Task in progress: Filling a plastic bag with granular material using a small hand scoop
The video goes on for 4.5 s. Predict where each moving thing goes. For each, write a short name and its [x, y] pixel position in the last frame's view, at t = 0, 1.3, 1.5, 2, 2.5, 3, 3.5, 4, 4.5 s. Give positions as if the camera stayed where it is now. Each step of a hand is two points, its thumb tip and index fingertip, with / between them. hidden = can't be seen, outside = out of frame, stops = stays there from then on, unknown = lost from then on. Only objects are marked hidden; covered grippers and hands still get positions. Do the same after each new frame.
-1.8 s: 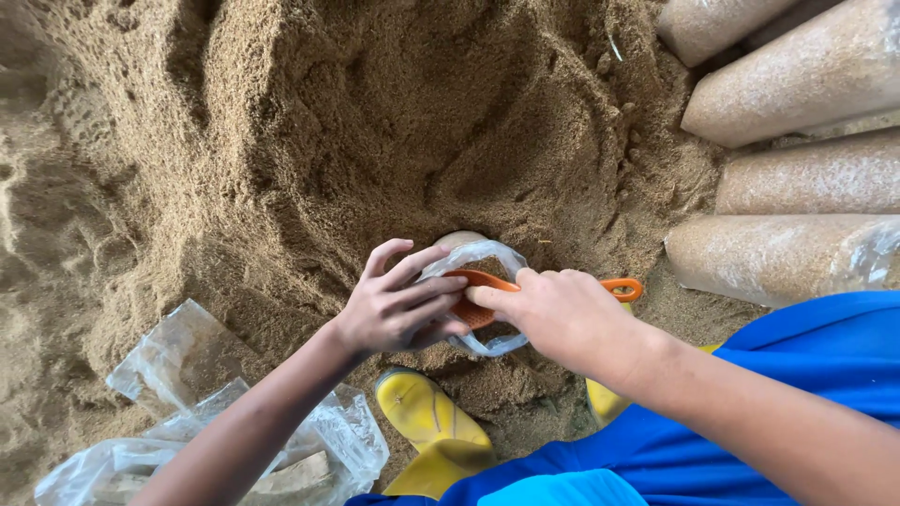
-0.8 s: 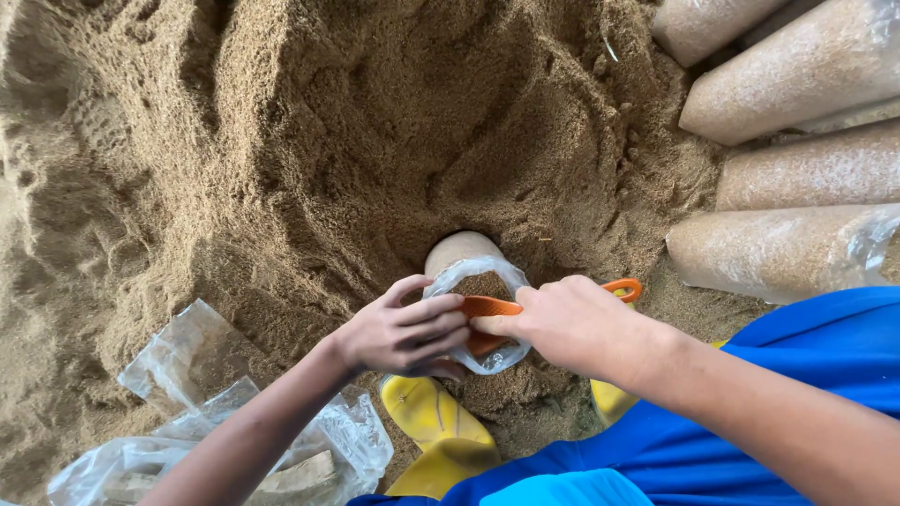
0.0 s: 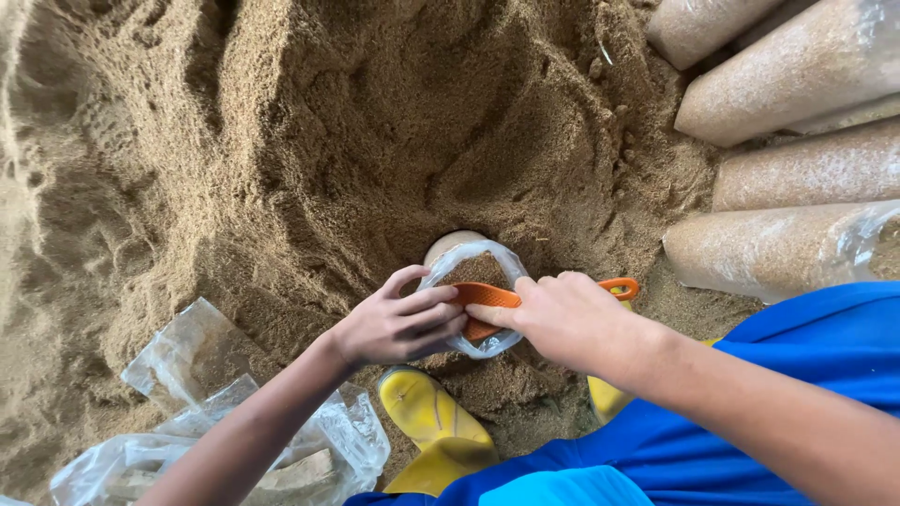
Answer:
orange plastic scoop: [489, 302] [493, 307] [492, 304] [488, 313] [495, 308] [501, 308] [501, 304] [493, 280] [594, 207]
left hand: [459, 338]/[458, 325] [454, 341]/[467, 327] [461, 346]/[467, 334] [459, 352]/[453, 354] [462, 350]/[473, 337] [473, 348]/[483, 345] [464, 342]/[476, 338] [461, 337]/[469, 323] [460, 344]/[477, 315]
right hand: [522, 314]/[481, 313] [521, 322]/[486, 313] [523, 310]/[485, 312] [527, 307]/[495, 319] [527, 312]/[491, 318] [543, 295]/[506, 313] [544, 288]/[506, 309] [530, 273]/[494, 286] [675, 219]/[598, 209]

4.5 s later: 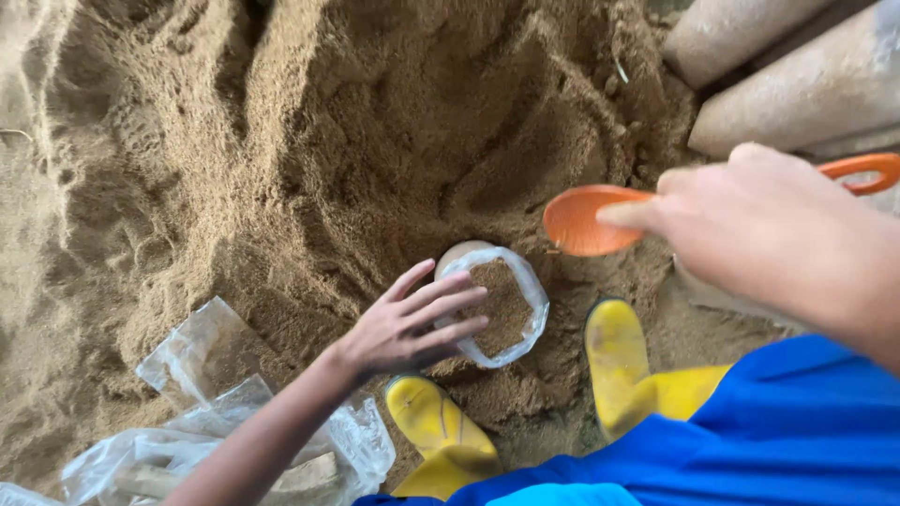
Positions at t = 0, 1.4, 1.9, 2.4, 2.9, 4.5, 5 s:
orange plastic scoop: [605, 219] [521, 204] [532, 152] [544, 207] [506, 247] [548, 205] [526, 230]
left hand: [467, 351]/[486, 322] [426, 307]/[422, 274] [464, 325]/[457, 299] [455, 332]/[456, 311] [435, 306]/[435, 290] unknown
right hand: [685, 233]/[609, 221] [565, 198]/[534, 197] [556, 143]/[539, 144] [563, 209]/[557, 218] [547, 237]/[502, 235] [574, 190]/[549, 184] [570, 215]/[521, 218]

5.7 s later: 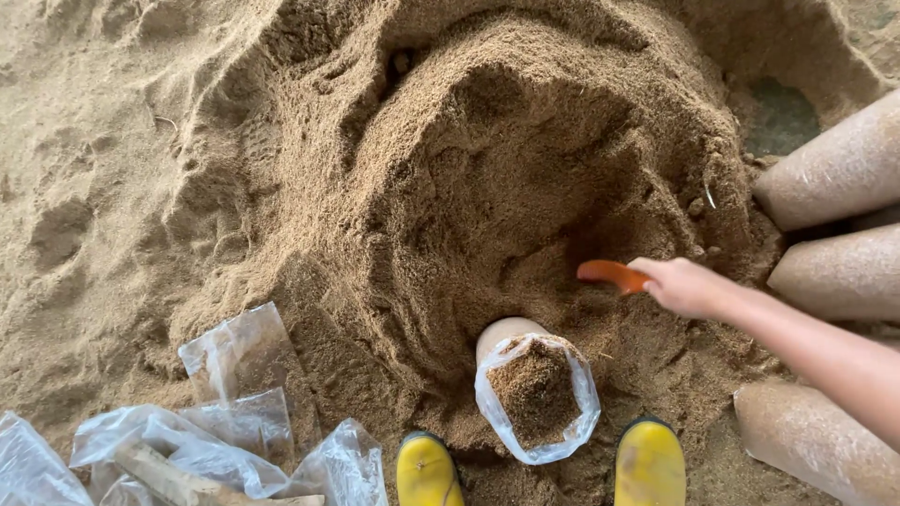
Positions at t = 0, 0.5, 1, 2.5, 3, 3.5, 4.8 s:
orange plastic scoop: [616, 274] [601, 307] [561, 353] [559, 353] [542, 368] [548, 375] [537, 381]
left hand: [192, 388]/outside [379, 334]/[449, 406] [387, 326]/[448, 392] [495, 371]/[475, 370] [492, 359]/[470, 380] [494, 371]/[477, 380] [505, 452]/[487, 453]
right hand: [646, 288]/[625, 277] [635, 313]/[608, 312] [623, 348]/[568, 326] [625, 345]/[569, 330] [556, 365]/[586, 349] [559, 365]/[591, 353] [548, 380]/[572, 357]

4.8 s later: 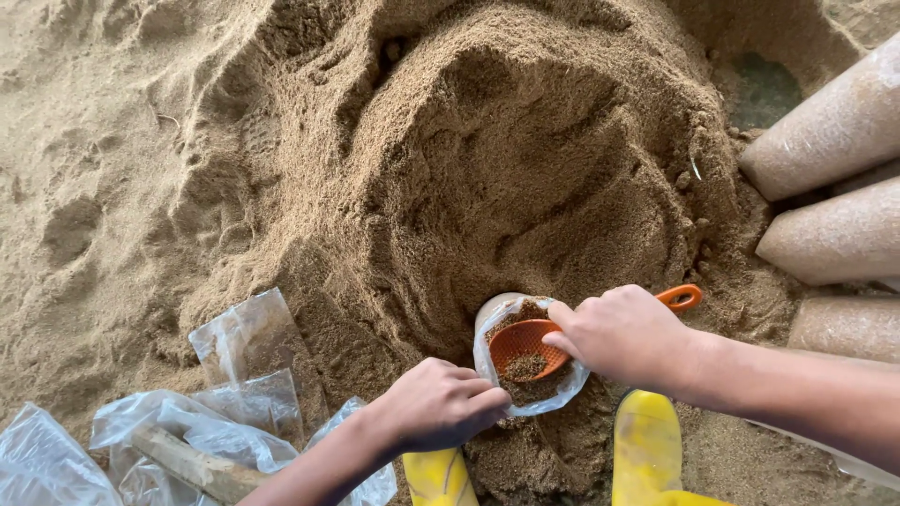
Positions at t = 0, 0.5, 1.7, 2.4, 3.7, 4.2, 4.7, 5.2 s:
orange plastic scoop: [534, 344] [551, 343] [547, 324] [554, 332] [562, 339] [545, 355] [576, 357] [575, 353]
left hand: [504, 406]/[487, 407] [505, 408]/[493, 405] [505, 308]/[487, 323] [499, 306]/[484, 318] [500, 321]/[472, 334] [495, 327]/[464, 355] stops
right hand: [545, 342]/[567, 320] [640, 313]/[559, 315] [651, 338]/[556, 306] [663, 361]/[567, 320] [619, 362]/[570, 332] [609, 374]/[553, 350] [644, 375]/[585, 354] [644, 377]/[589, 355]

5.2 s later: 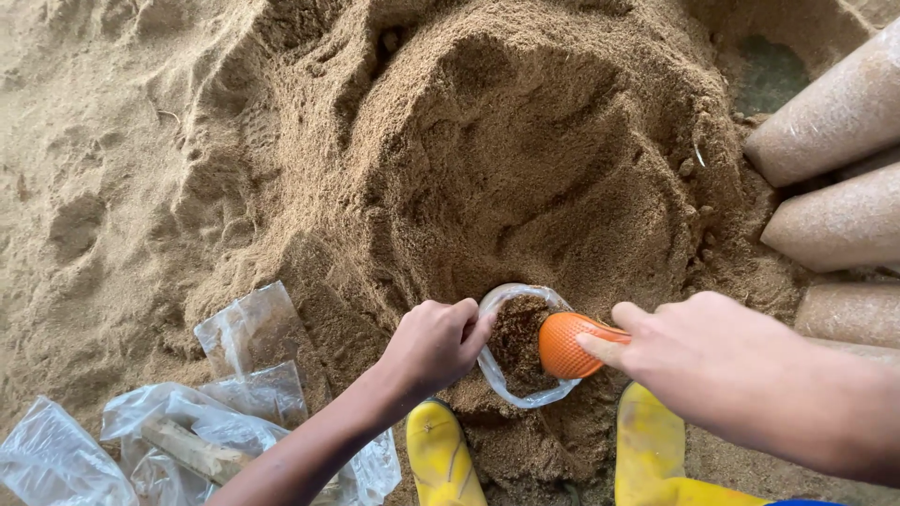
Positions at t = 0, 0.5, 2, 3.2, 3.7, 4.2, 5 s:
orange plastic scoop: [575, 344] [576, 346] [532, 359] [563, 322] [544, 325] [528, 322] [551, 322]
left hand: [494, 317]/[462, 342] [492, 321]/[464, 342] [484, 342]/[461, 369] [488, 343]/[465, 363] stops
right hand: [644, 367]/[589, 346] [633, 362]/[586, 346] [591, 379]/[547, 357] [627, 346]/[568, 320] [610, 345]/[550, 321] [595, 342]/[534, 317] [645, 339]/[563, 317]

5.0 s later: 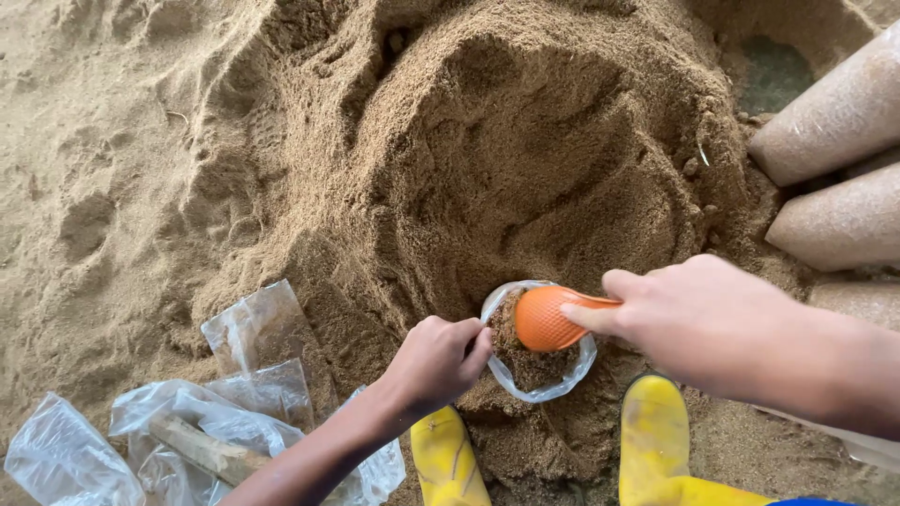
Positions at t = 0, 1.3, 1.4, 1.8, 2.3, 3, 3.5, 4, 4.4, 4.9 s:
orange plastic scoop: [554, 316] [573, 346] [575, 345] [561, 350] [568, 333] [539, 323] [539, 329] [535, 321] [554, 341] [549, 373]
left hand: [488, 335]/[469, 357] [527, 403]/[504, 407] [527, 402]/[505, 408] [525, 403]/[508, 404] [527, 400]/[506, 388] [536, 380]/[529, 326] [552, 399]/[530, 330] [542, 388]/[531, 320] [550, 415]/[535, 344] [530, 423]/[529, 377]
right hand: [648, 333]/[566, 311] [616, 367]/[590, 347] [618, 364]/[593, 349] [611, 362]/[578, 351] [629, 338]/[578, 313] [556, 316]/[593, 321] [542, 324]/[578, 320] [536, 318]/[569, 316] [556, 327]/[585, 302] [548, 369]/[554, 303]

